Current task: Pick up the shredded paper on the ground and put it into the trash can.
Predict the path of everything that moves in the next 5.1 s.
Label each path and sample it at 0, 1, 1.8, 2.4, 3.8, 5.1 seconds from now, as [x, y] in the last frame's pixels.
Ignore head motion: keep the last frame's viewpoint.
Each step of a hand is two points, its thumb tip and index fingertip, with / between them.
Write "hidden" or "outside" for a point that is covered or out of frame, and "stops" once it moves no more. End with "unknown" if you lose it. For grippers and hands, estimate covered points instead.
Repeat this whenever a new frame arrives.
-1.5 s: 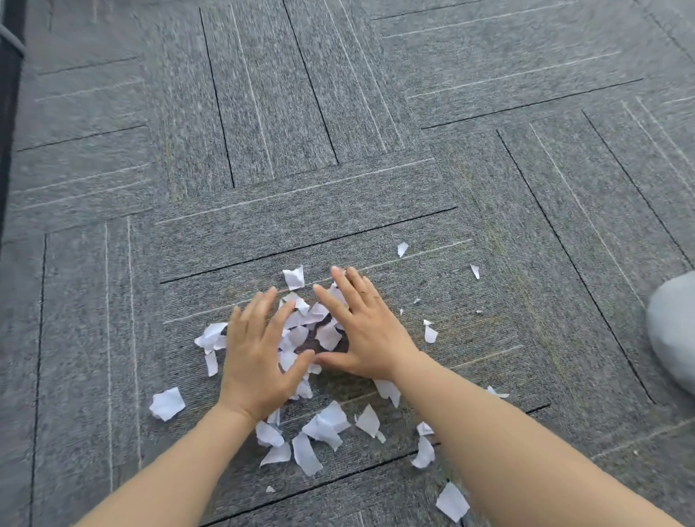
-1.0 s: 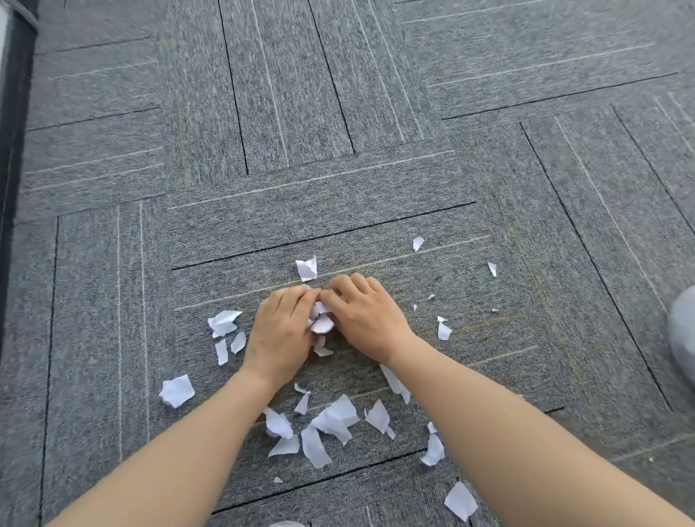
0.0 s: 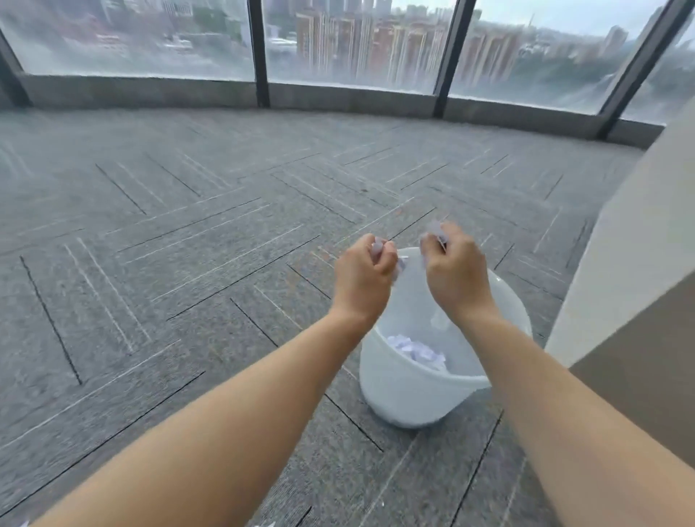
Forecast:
white shredded paper scraps: [407, 243] outside outside outside [386, 287] outside
left hand: [389, 244]/[383, 266] [273, 328]/[278, 333] outside outside [361, 257]/[355, 297] outside
right hand: [430, 235]/[429, 252] [287, 275]/[278, 287] outside outside [402, 260]/[411, 289] outside/[230, 506]

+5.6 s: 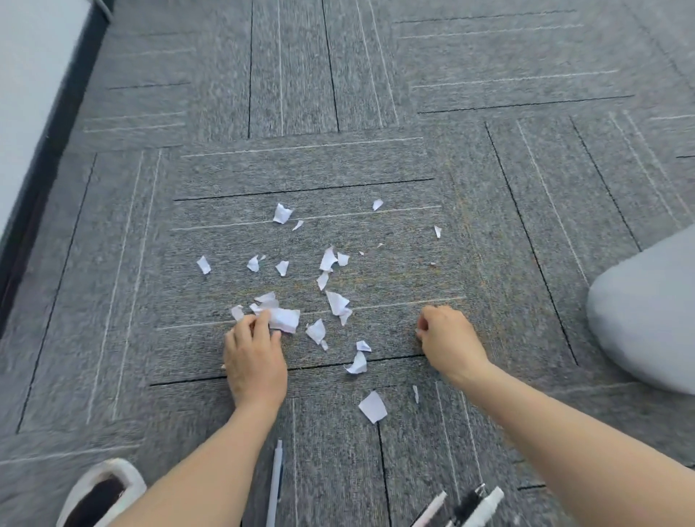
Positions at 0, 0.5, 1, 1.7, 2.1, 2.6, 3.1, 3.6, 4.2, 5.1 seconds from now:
white shredded paper scraps: [285, 317] [319, 324] [313, 302] [314, 286] [394, 216] outside [306, 284] [306, 284] [306, 284] [300, 314]
left hand: [275, 334]/[263, 316] [322, 333]/[290, 296] [286, 306]/[282, 311] [275, 305]/[279, 298] [397, 214]/[393, 224] outside outside [362, 332]/[357, 312] [323, 332]/[318, 341] [250, 319]/[250, 327]
right hand: [423, 326]/[423, 332] [349, 358]/[351, 337] [335, 305]/[336, 300] [336, 295]/[330, 293] [425, 180]/[426, 199] outside outside [420, 385]/[430, 373] [396, 389]/[396, 393] [346, 314]/[344, 303]

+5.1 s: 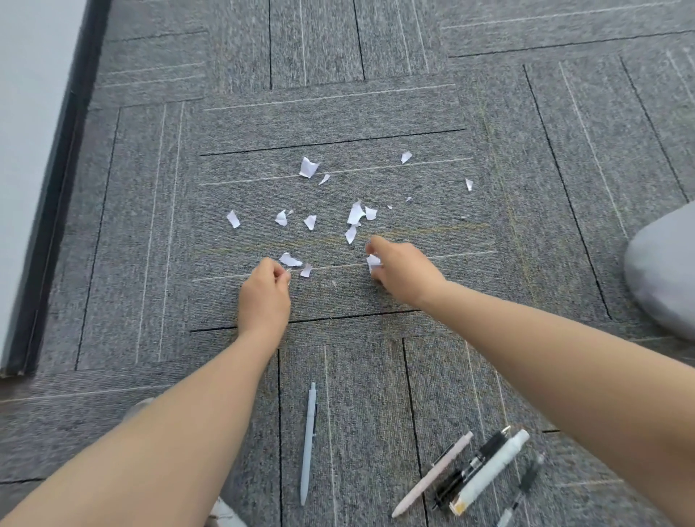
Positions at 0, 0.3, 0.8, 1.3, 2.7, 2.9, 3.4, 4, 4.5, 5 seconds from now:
white shredded paper scraps: [331, 264] [322, 264] [326, 239] [309, 223] [448, 125] outside [308, 194] [308, 194] [308, 194] [387, 185]
left hand: [281, 270]/[281, 278] [328, 268]/[293, 259] [294, 235]/[287, 246] [262, 209]/[248, 211] [431, 113]/[428, 124] outside outside [444, 182]/[443, 180] [397, 201]/[393, 199] [369, 184]/[369, 191]
right hand: [375, 266]/[373, 255] [370, 256]/[377, 260] [331, 237]/[356, 201] [359, 201]/[355, 204] [479, 82]/[484, 99] outside outside [525, 191]/[520, 193] [464, 178]/[469, 182] [405, 196]/[408, 198]

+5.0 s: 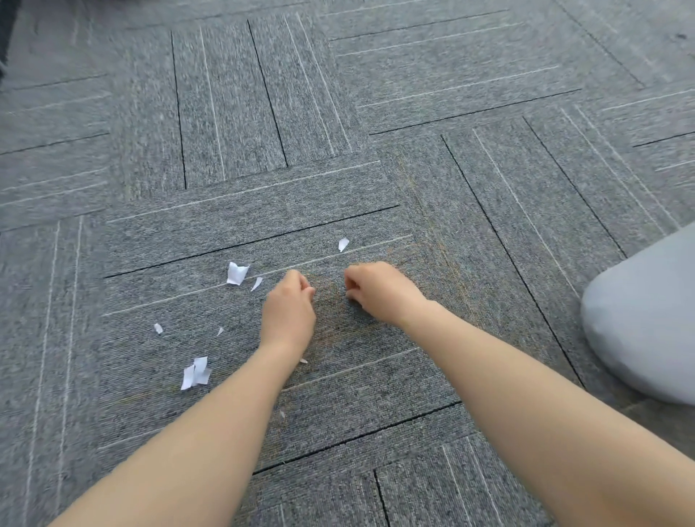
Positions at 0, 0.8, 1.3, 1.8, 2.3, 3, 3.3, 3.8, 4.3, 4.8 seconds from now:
white shredded paper scraps: [326, 285] [252, 282] [296, 261] [242, 251] [316, 275] [280, 326] [266, 335] [206, 371] [260, 340] outside
left hand: [307, 284]/[308, 293] [251, 273]/[248, 281] [252, 273]/[250, 279] [232, 247]/[233, 252] [239, 251]/[236, 261] [244, 271]/[244, 278] [221, 281]/[225, 290] [214, 375]/[191, 372] [217, 352]/[218, 360] outside
right hand: [349, 290]/[352, 291] [413, 301]/[413, 299] [354, 253]/[348, 246] [352, 248]/[352, 255] [386, 292]/[382, 292] [298, 345]/[308, 353] [302, 350]/[300, 355] [290, 371]/[281, 362] [309, 337]/[300, 350] outside

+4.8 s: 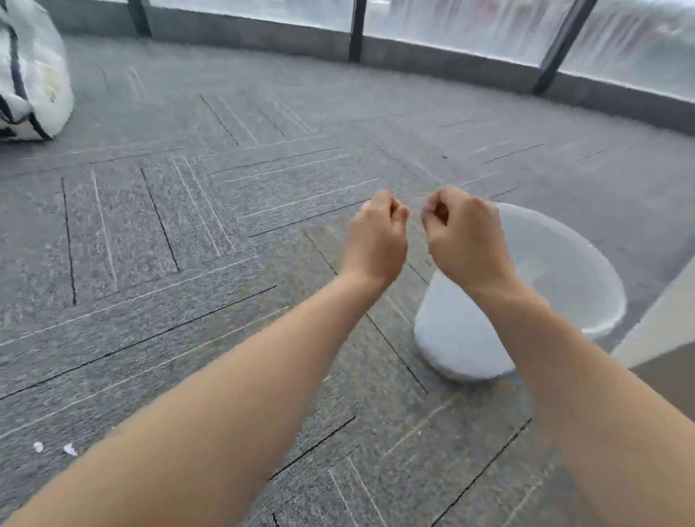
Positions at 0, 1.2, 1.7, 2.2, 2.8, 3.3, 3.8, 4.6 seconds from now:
white shredded paper scraps: [415, 211] [64, 463] [64, 463] [81, 494] [69, 440] [45, 455] [10, 456] [28, 444]
left hand: [400, 204]/[399, 219] [208, 372]/[221, 369] [79, 521]/[55, 506] [110, 479]/[106, 492] [83, 438]/[77, 445] [66, 447]/[57, 441] [16, 454]/[16, 460] [44, 434]/[44, 435]
right hand: [432, 207]/[428, 215] [259, 362]/[258, 368] [178, 497]/[183, 475] [165, 441]/[164, 450] [127, 415]/[120, 422] [125, 430]/[124, 437] [99, 491]/[98, 498] outside

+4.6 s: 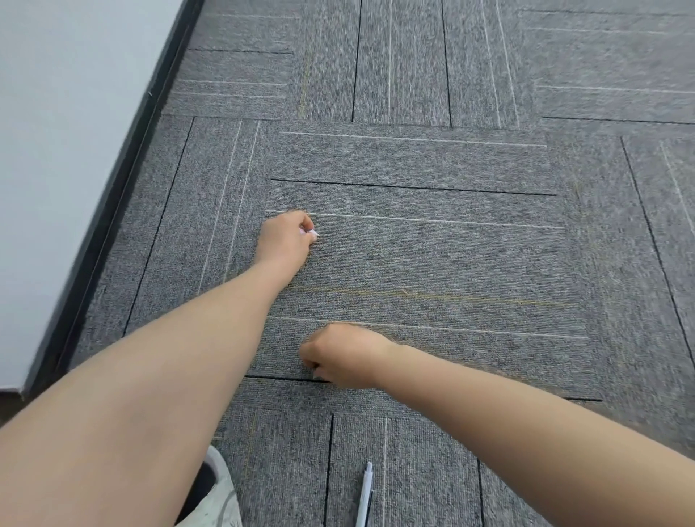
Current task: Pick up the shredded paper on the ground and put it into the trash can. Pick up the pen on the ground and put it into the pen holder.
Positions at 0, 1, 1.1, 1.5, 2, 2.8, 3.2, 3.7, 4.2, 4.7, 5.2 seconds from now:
white shredded paper scraps: [311, 234] [534, 228] [681, 219] outside outside stops
light blue pen: [365, 498] [365, 498] [365, 498] [365, 498] [365, 498] [365, 498] [365, 498] [363, 503] [385, 525] outside outside
left hand: [313, 231]/[312, 231] [518, 228]/[515, 237] [644, 220]/[640, 229] outside outside [651, 412]/[645, 409] [489, 452]/[477, 456] outside/[367, 521] outside/[396, 526] outside unknown
right hand: [318, 361]/[320, 365] [553, 239]/[554, 248] outside outside outside outside outside outside outside outside outside

